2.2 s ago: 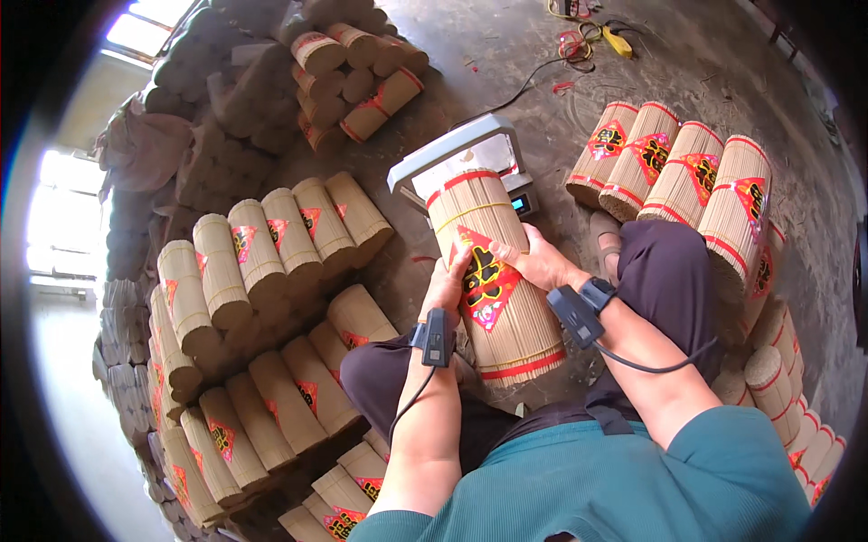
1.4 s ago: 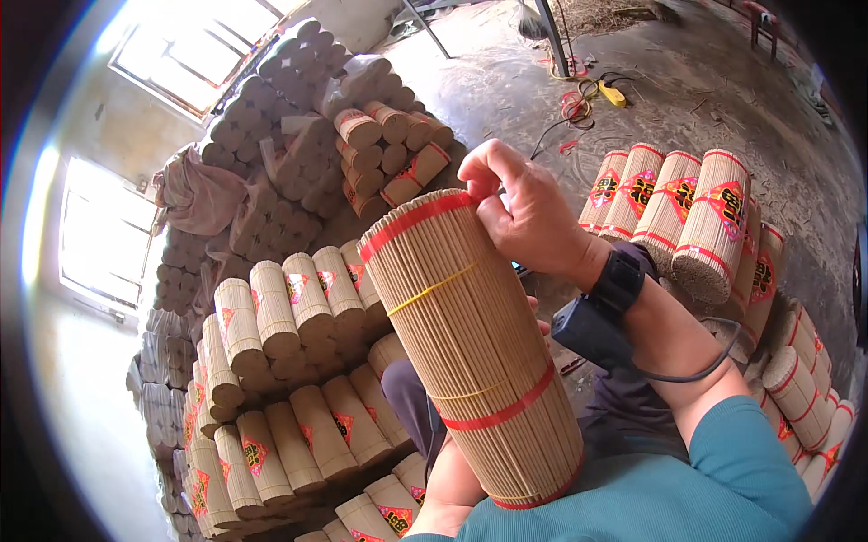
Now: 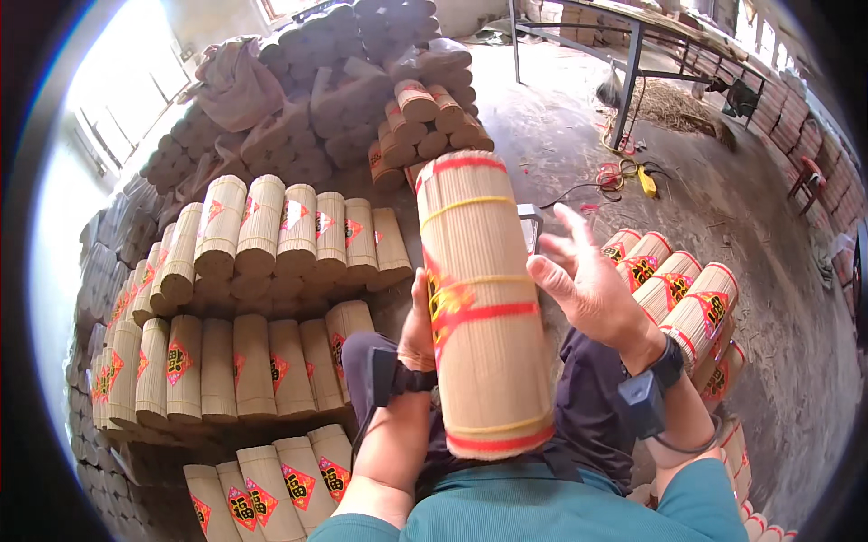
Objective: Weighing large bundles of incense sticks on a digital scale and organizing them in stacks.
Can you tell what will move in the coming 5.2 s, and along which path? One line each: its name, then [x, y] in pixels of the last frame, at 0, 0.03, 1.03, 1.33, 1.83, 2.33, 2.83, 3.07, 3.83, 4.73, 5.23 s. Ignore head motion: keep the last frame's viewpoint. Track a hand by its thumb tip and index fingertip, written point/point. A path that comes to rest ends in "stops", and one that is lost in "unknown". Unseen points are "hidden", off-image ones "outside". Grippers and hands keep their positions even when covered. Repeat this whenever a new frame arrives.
incense bundle with red bands and diamond label: [483, 304] [488, 301] [552, 335] [545, 335] [569, 330] [617, 320] [610, 324] [667, 331] [743, 453] [675, 539] [707, 510]
left hand: [422, 272]/[474, 254] [431, 263]/[475, 253] [488, 228]/[487, 211] [476, 236]/[475, 227] [526, 235]/[528, 211] [546, 226]/[545, 211] [530, 215]/[530, 153] [420, 216]/[397, 160] [486, 260]/[491, 230] [480, 285]/[488, 268] [457, 289]/[464, 270]
right hand: [539, 260]/[560, 211] [537, 263]/[556, 220] [598, 357]/[560, 307] [592, 364]/[554, 308] [583, 365]/[550, 303] [580, 366]/[554, 301] [584, 357]/[565, 301] [596, 324]/[564, 284] [769, 479]/[757, 457] outside [638, 466]/[642, 453]

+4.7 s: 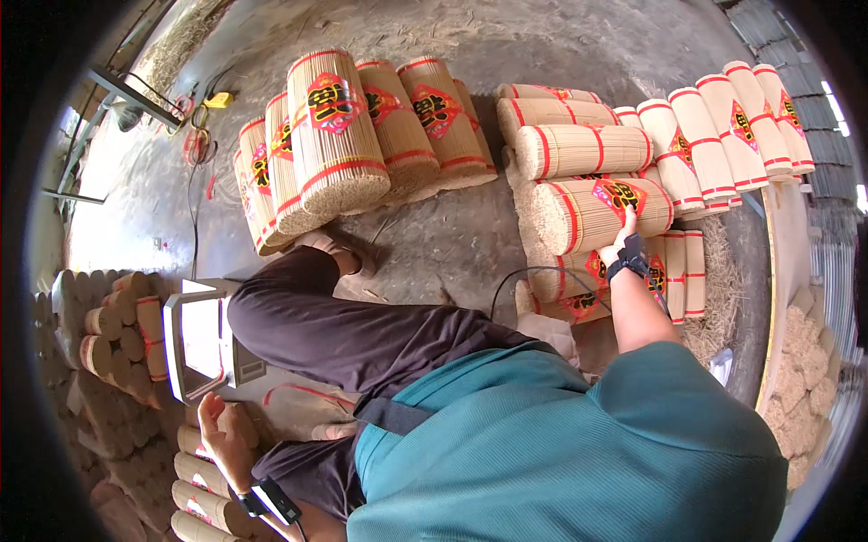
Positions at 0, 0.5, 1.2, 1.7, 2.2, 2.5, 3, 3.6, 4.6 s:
incense bundle with red bands and diamond label: [604, 213] [580, 225] hidden hidden hidden hidden hidden hidden hidden
incense bundle with yellow ties and diamond label: [267, 508] [267, 508] [267, 508] [308, 493] [303, 479] [308, 472] [300, 481] [255, 535] [220, 510]
left hand: [227, 410]/[212, 395] [232, 432]/[216, 418] [369, 538]/outside [331, 487]/[330, 494] [325, 470]/[327, 485] [324, 470]/[327, 485] [317, 476]/[331, 483] [286, 534]/outside outside
right hand: [630, 207]/[616, 213] [450, 311]/[444, 282] [298, 534]/[274, 539] [277, 460]/[280, 450] [309, 449]/[314, 431] [316, 458]/[320, 433] [314, 473]/[318, 459] [279, 521]/[279, 513] [196, 536]/[200, 522]

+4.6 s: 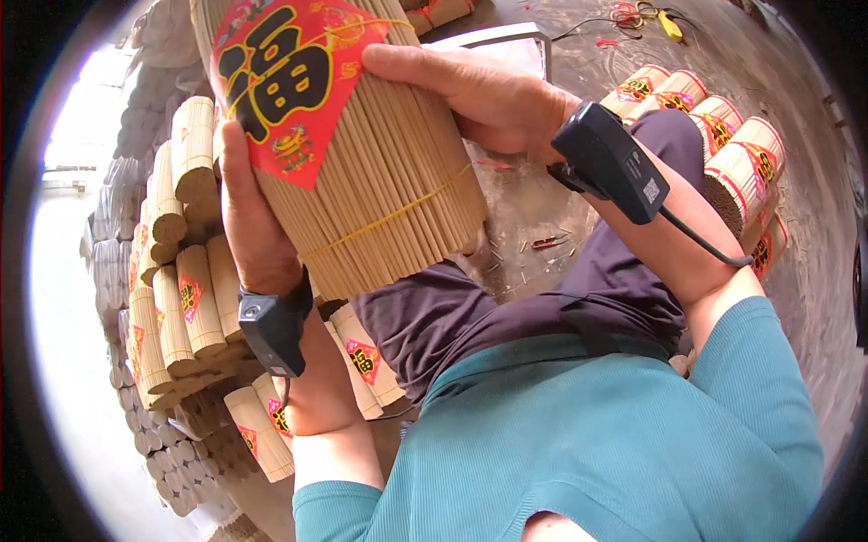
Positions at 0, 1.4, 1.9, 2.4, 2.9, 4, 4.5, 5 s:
incense bundle with yellow ties and diamond label: [339, 115] [368, 105] [379, 96] [389, 120] [408, 149] [431, 160] [424, 167] [417, 166]
left hand: [229, 134]/[286, 98] [253, 109]/[315, 80] [272, 97]/[328, 76] [366, 167]/[402, 163] [415, 194]/[439, 197] [421, 179]/[442, 193] [407, 187]/[435, 195] [404, 192]/[426, 212]
right hand: [363, 61]/[342, 80] [427, 54]/[388, 66] [432, 50]/[397, 57] [427, 164]/[426, 152] [449, 186]/[453, 183] [473, 158]/[477, 172] [471, 160]/[477, 180] [467, 150]/[468, 179]

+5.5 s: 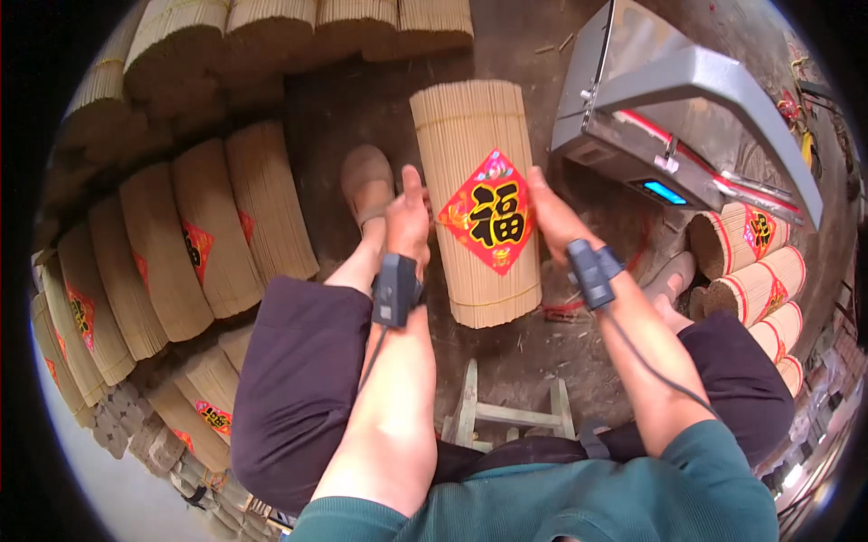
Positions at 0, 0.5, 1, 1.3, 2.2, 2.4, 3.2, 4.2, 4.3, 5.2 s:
incense bundle with yellow ties and diamond label: [479, 205] [474, 198] [469, 204] [469, 206] [465, 199] [470, 195] [503, 260] [536, 266] [531, 269] [575, 431]
left hand: [413, 167]/[432, 191] [404, 176]/[438, 181] [400, 174]/[429, 185] [400, 171]/[430, 183] [406, 171]/[430, 192] [409, 162]/[435, 172] [467, 370]/[497, 288] [511, 289]/[520, 235] [486, 344]/[512, 246] [423, 438]/[605, 380]
right hand: [529, 170]/[497, 192] [492, 231]/[519, 182] [504, 187]/[510, 185] [509, 167]/[502, 179] [515, 167]/[503, 190] [519, 159]/[500, 172] [527, 321]/[561, 218] [584, 261]/[551, 244] [552, 328]/[555, 258] outside

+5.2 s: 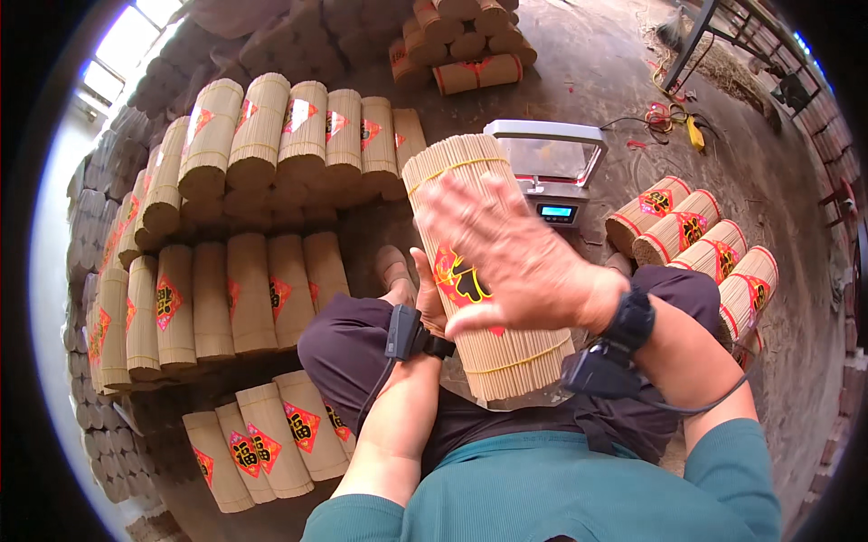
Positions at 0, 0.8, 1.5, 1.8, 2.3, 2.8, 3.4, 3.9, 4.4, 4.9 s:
incense bundle with yellow ties and diamond label: [488, 268] [516, 273] [533, 237] [533, 232] [530, 234] [534, 234] [533, 232] [536, 231] [535, 230] [527, 191]
left hand: [407, 250]/[478, 228] [457, 240]/[511, 249] [512, 214]/[519, 222] [509, 207]/[518, 216] [513, 206]/[520, 219] [516, 203]/[522, 216] [510, 226]/[521, 239] [521, 234]/[524, 240] [523, 237]/[524, 240] [517, 195]/[520, 201]
right hand: [451, 324]/[432, 207] [567, 223]/[528, 234] [565, 206]/[544, 210] [559, 201]/[540, 206] [554, 203]/[542, 217] [560, 206]/[541, 215] [551, 230]/[549, 226] [560, 223]/[555, 223] [555, 227]/[557, 230] [549, 185]/[558, 204]

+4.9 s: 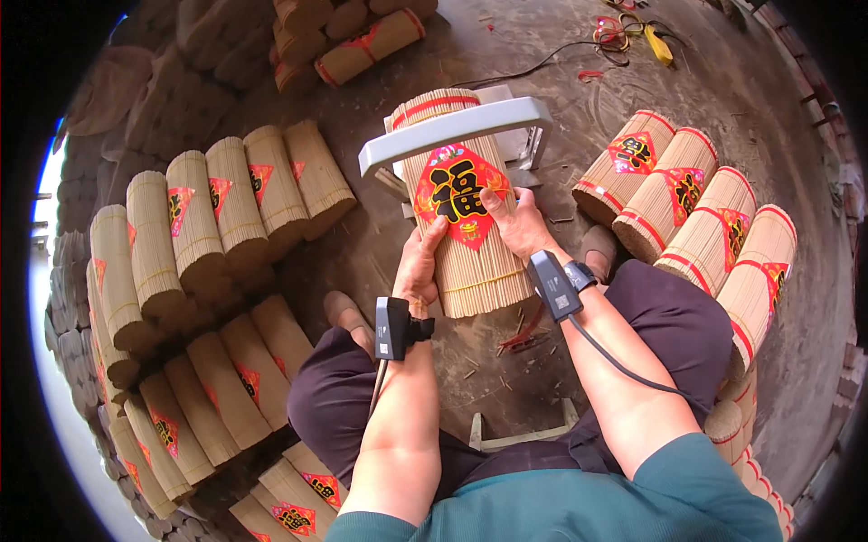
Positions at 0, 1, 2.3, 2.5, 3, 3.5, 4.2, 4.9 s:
incense bundle with yellow ties and diamond label: [458, 201] [466, 182] [461, 183] [460, 184] [463, 180] [471, 222] [506, 358] [492, 386]
left hand: [444, 218]/[454, 214] [440, 187]/[460, 192] [446, 219]/[455, 209] [444, 219]/[454, 207] [447, 216]/[454, 207] [459, 263]/[467, 253] [431, 474]/[440, 367] [301, 478]/[351, 333]
right hand: [484, 193]/[508, 193] [480, 178]/[494, 182] [481, 215]/[515, 187] [486, 213]/[501, 185] [485, 210]/[499, 185] [508, 261]/[503, 234] [612, 325]/[507, 303] [555, 473]/[564, 400]

